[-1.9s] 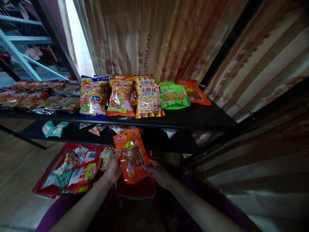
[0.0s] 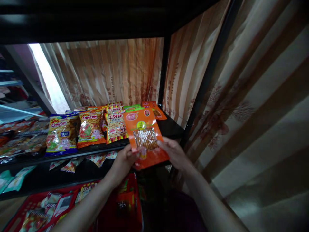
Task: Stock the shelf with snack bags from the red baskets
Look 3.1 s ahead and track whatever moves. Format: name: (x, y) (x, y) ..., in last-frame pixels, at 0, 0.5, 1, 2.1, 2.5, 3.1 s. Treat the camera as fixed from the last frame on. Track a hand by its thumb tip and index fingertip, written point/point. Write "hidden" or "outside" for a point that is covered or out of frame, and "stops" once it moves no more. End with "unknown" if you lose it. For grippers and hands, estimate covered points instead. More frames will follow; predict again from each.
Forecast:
orange spicy-strip snack packet: (145, 137) (161, 107) (158, 111) (156, 115) stops
left hand: (143, 153)/(143, 147) (156, 119)/(154, 113) (157, 123)/(158, 120) (160, 132)/(157, 123) (164, 132)/(159, 124) (165, 130)/(160, 125)
right hand: (157, 142)/(151, 141) (168, 110)/(166, 109) unknown

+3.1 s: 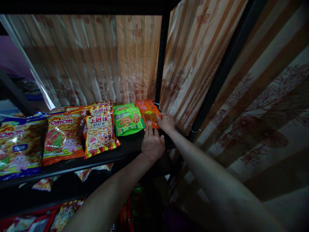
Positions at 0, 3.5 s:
left hand: (162, 137)/(156, 129) outside
right hand: (159, 118)/(161, 115) (114, 201)/(109, 202)

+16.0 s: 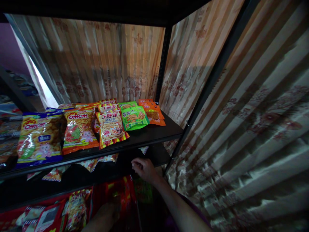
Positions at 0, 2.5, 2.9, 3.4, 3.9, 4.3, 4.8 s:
orange spicy-strip snack packet: hidden hidden (119, 199) (118, 196) (117, 207) (118, 203) (113, 197)
right hand: (134, 165)/(130, 166) (126, 189)/(127, 190) (122, 178)/(125, 172) (120, 177)/(119, 175) (116, 183)/(113, 182) (116, 178)/(114, 179) (116, 187)/(115, 187)

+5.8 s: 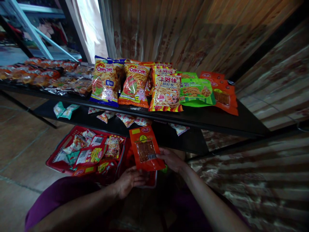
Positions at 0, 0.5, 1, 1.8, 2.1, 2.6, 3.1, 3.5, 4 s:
orange spicy-strip snack packet: (146, 150) (148, 148) (149, 147) (152, 146) (148, 144) (139, 145) (142, 151) (146, 157) (149, 159)
left hand: (144, 171)/(145, 169) (146, 162)/(146, 160) unknown
right hand: (156, 157)/(151, 152) (157, 156)/(153, 151) (159, 155)/(155, 151) (159, 153)/(156, 150) (155, 152)/(152, 153) (142, 169)/(139, 155) (156, 147)/(153, 142) (156, 147)/(152, 148) (156, 147)/(153, 148)

